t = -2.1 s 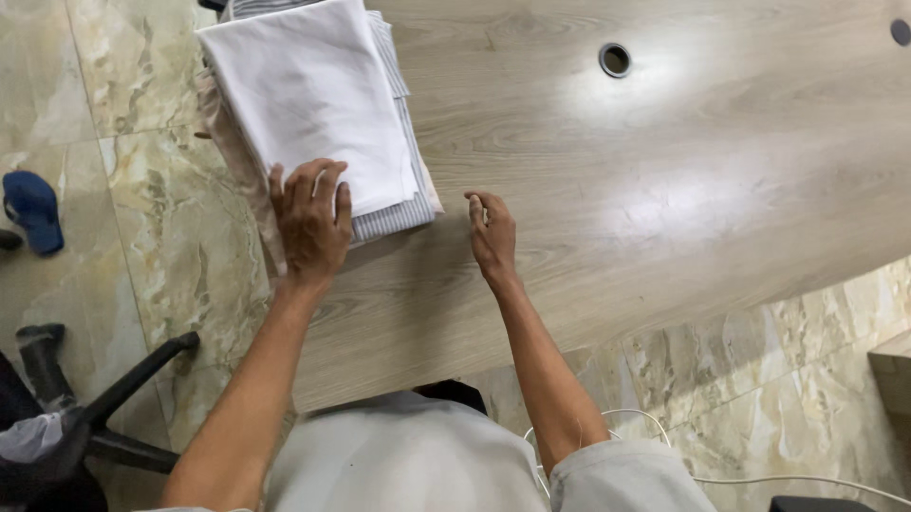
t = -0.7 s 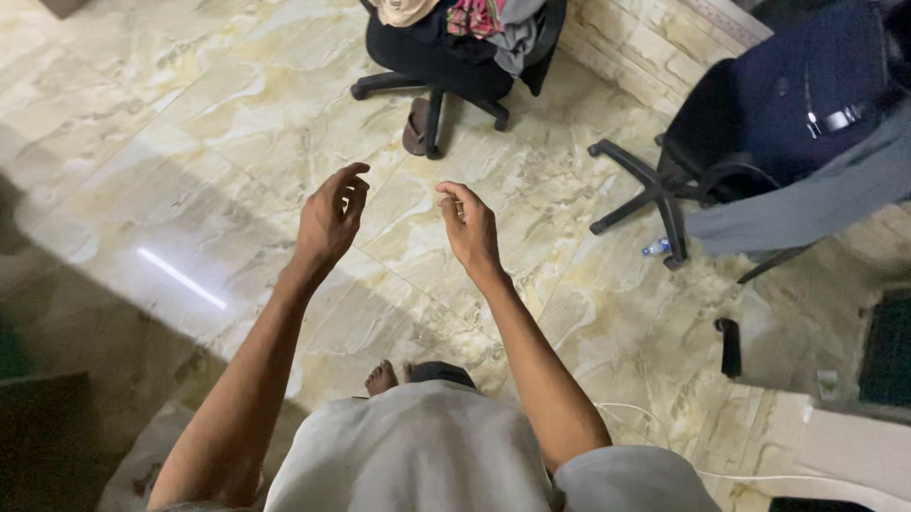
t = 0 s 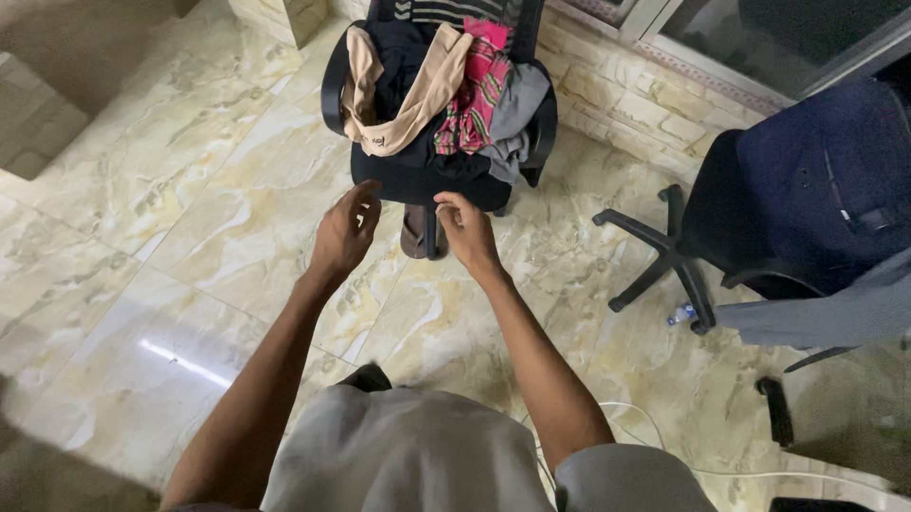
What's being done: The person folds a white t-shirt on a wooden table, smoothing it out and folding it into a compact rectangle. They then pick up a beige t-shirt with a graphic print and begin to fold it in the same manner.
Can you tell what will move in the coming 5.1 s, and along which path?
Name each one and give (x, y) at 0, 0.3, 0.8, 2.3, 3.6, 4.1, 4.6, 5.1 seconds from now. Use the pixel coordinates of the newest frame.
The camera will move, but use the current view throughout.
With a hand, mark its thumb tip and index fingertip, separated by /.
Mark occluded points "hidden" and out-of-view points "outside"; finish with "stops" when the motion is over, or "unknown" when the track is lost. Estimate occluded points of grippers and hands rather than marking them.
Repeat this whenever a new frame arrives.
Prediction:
beige t-shirt with graphic print: (413, 114) (413, 114) (428, 112) (424, 132) outside outside outside outside
left hand: (376, 206)/(375, 183) (382, 131)/(390, 108) (384, 41)/(382, 15) (385, 52)/(382, 40) outside outside outside outside
right hand: (441, 209)/(439, 198) (439, 147)/(441, 139) (435, 91)/(443, 84) (447, 83)/(447, 79) outside outside outside outside

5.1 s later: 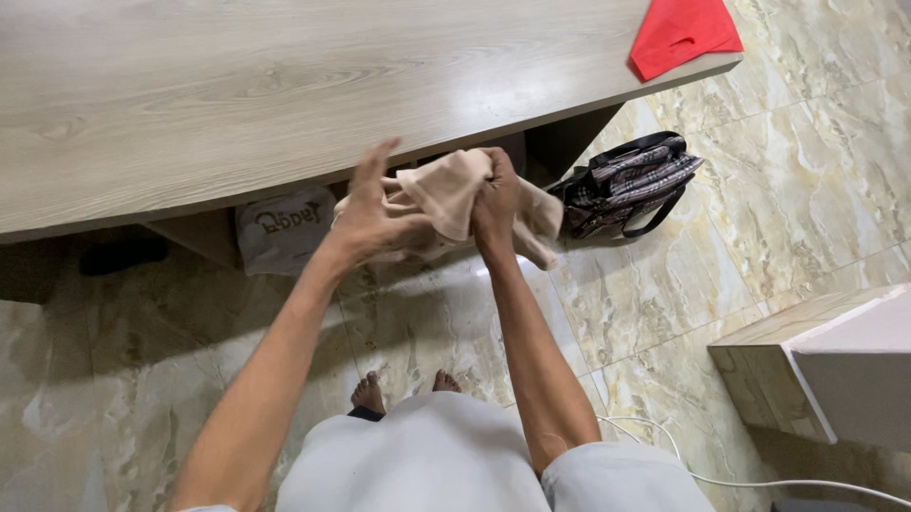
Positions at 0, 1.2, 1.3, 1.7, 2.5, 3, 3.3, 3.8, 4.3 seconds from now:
beige t-shirt with graphic print: (444, 206) (312, 216) (306, 217) (310, 196) outside (177, 21) (200, 20) (208, 46) (226, 62)
left hand: (429, 227)/(396, 144) (158, 169)/(161, 143) (156, 181)/(157, 155) (92, 193)/(88, 155) (302, 169)/(304, 147) (113, 137)/(92, 113) (106, 154)/(92, 144) (148, 200)/(138, 163) (107, 187)/(86, 186)
right hand: (473, 164)/(469, 159) (467, 231)/(472, 231) (470, 216)/(466, 223) (494, 136)/(506, 123) outside (261, 125)/(269, 91) (301, 115)/(309, 100) (347, 110)/(363, 86) (362, 126)/(380, 100)

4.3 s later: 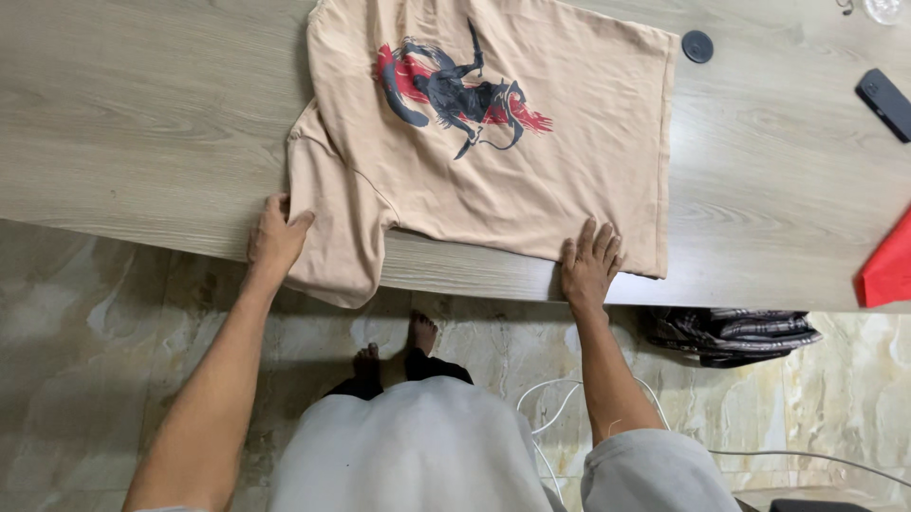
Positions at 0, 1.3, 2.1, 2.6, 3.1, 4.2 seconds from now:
beige t-shirt with graphic print: (477, 135) (470, 141) (462, 137) (463, 135) (462, 138) (454, 131)
left hand: (308, 212)/(284, 199) (317, 141)/(319, 149) (232, 139)/(235, 144) (266, 165)/(239, 141) (366, 195)/(362, 157) (285, 95)/(281, 78)
right hand: (569, 241)/(593, 219) (468, 179)/(470, 174) (510, 192)/(535, 168) (531, 214)/(565, 198) (554, 227)/(594, 218) (553, 203)/(562, 187)

